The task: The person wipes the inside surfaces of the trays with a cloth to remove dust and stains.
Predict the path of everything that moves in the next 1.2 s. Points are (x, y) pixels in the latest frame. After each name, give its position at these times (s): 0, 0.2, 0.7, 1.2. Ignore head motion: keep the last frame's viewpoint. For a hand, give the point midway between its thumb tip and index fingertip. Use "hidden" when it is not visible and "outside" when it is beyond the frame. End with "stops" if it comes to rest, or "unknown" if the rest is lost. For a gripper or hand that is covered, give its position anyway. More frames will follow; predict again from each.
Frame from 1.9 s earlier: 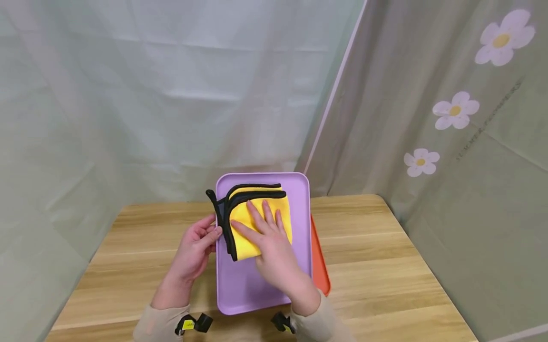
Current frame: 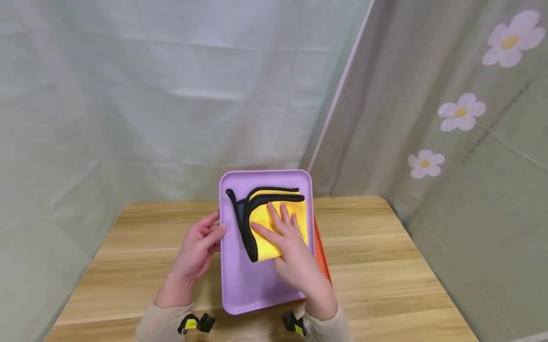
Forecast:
yellow cloth with black trim: (273, 223) (270, 224) (263, 228) (259, 232)
right hand: (259, 238) (257, 239) (247, 244) (241, 248)

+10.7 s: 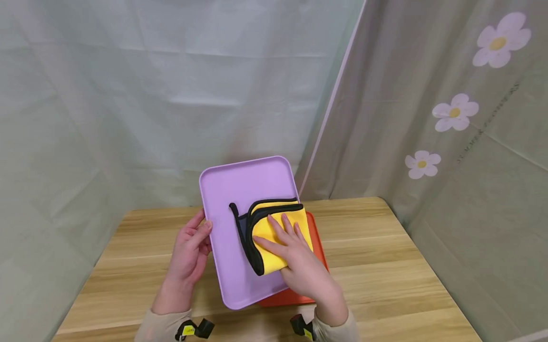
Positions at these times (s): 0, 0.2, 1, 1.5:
yellow cloth with black trim: (276, 236) (276, 236) (263, 244) (258, 248)
right hand: (264, 250) (263, 249) (249, 260) (244, 264)

